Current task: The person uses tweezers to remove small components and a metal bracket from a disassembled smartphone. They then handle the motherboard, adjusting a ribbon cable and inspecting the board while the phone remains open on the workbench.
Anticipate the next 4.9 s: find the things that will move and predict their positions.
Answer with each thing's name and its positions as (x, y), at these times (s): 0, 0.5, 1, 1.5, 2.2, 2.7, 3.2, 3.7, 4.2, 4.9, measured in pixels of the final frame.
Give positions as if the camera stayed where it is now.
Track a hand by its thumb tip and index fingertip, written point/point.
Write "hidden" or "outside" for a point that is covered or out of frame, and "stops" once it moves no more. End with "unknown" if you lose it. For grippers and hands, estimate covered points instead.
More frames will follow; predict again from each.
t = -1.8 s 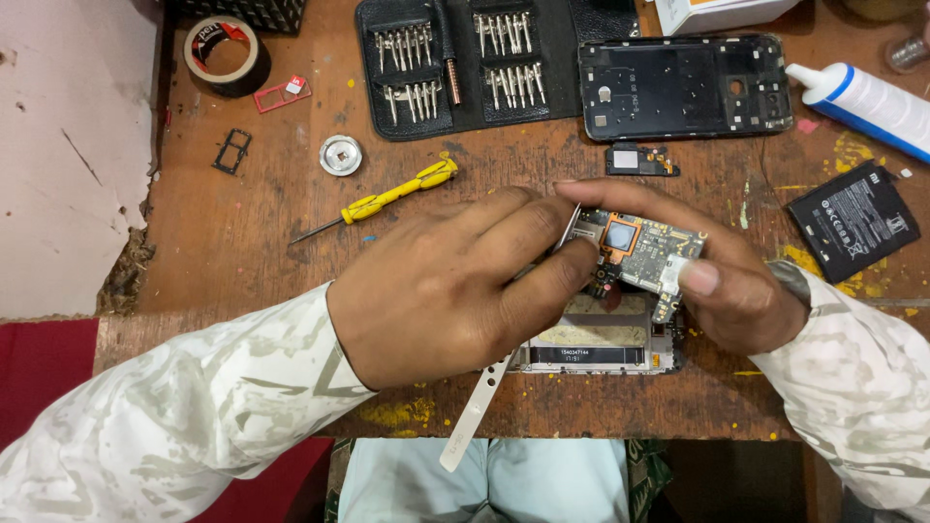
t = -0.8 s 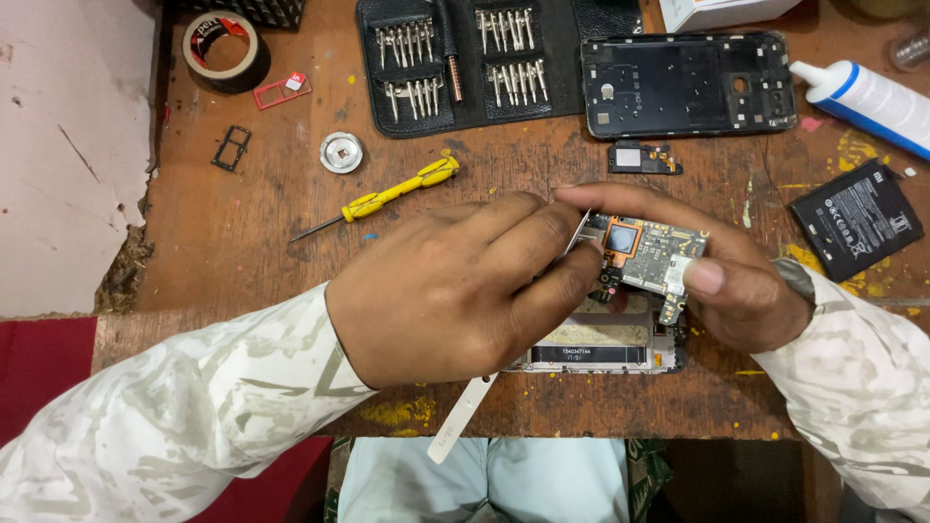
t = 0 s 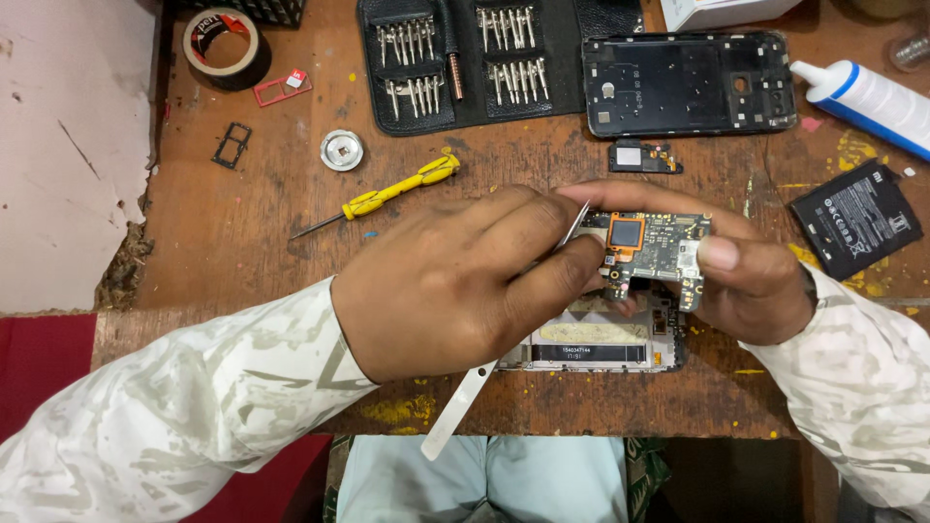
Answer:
metal tweezers: (485, 368) (477, 396) (486, 409) (508, 349) (502, 333) (501, 331) (472, 409) hidden hidden hidden
smartphone motherboard: (642, 248) (637, 251) (631, 254) (625, 254) (619, 261) (616, 259) (619, 240) (630, 241) (649, 220) (674, 231)
left hand: (567, 298)/(592, 247) (556, 300)/(586, 246) (552, 299)/(577, 247) (554, 294)/(577, 242) (562, 285)/(578, 239) (562, 279)/(575, 238) (546, 272)/(566, 226) (581, 271)/(585, 242) (589, 301)/(591, 265) (587, 282)/(612, 236)
right hand: (712, 252)/(579, 195) (695, 261)/(576, 202) (693, 267)/(569, 206) (673, 252)/(574, 206) (667, 255)/(584, 221) (675, 253)/(576, 207) (670, 262)/(605, 217) (673, 270)/(622, 230) (664, 242)/(680, 205) (654, 247)/(673, 204)

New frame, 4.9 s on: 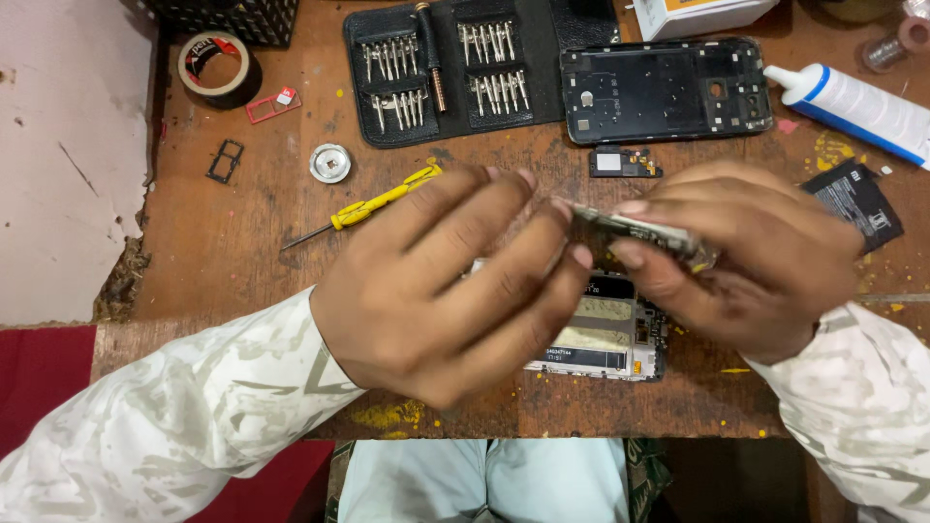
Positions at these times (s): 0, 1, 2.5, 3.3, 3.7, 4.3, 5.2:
metal tweezers: hidden (479, 297) (442, 300) (424, 297) (400, 233) (400, 219) (369, 260)
smartphone motherboard: (636, 232) (586, 211) (568, 232) (561, 240) (558, 243) (554, 256) (568, 262)
left hand: (547, 282)/(564, 238) (560, 271)/(543, 205) (534, 241)/(529, 215) (532, 238)/(529, 224) (527, 223)/(535, 238) (510, 226)/(525, 255) (528, 246)/(541, 230)
right hand: (619, 249)/(635, 207) (660, 213)/(627, 237) (637, 215)/(574, 185) (636, 212)/(572, 178) (599, 240)/(569, 212) (595, 235)/(596, 269) (608, 300)/(606, 209)

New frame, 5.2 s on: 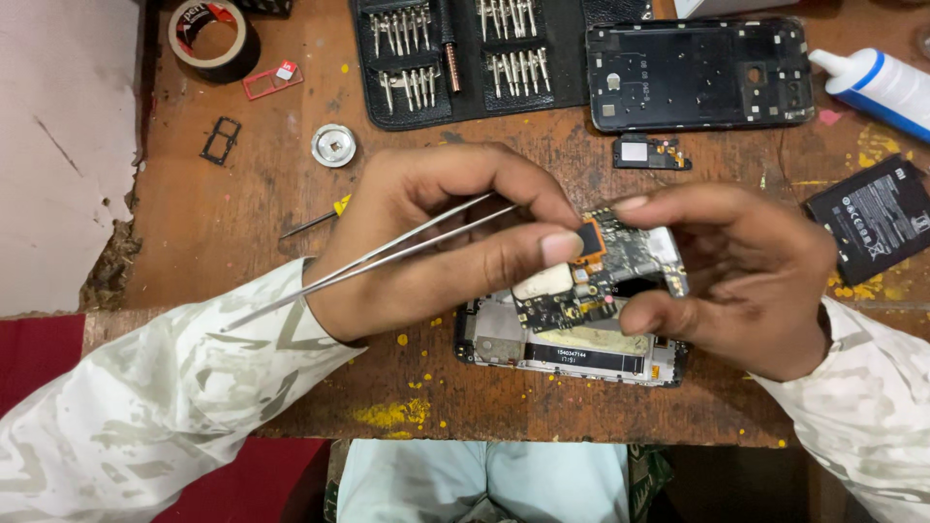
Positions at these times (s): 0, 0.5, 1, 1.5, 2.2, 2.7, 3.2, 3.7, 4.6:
metal tweezers: (375, 261) (376, 276) (434, 286) (463, 312) (421, 269) (394, 239) (374, 238) (380, 231) (377, 244)
smartphone motherboard: (599, 269) (583, 246) (598, 246) (592, 256) (625, 232) (603, 254) (597, 268) (600, 273) (587, 261)
left hand: (556, 252)/(570, 232) (545, 267)/(577, 197) (563, 310)/(598, 184) (582, 321)/(615, 199) (567, 257)/(585, 200) (539, 245)/(576, 225) (540, 255)/(569, 235) (544, 252)/(572, 237) (537, 244)/(562, 230)
right hand: (640, 312)/(641, 209) (627, 277)/(636, 181) (594, 273)/(622, 188) (605, 252)/(624, 193) (616, 253)/(654, 186) (595, 300)/(642, 209) (609, 342)/(627, 228) (619, 357)/(612, 241) (616, 344)/(627, 208)

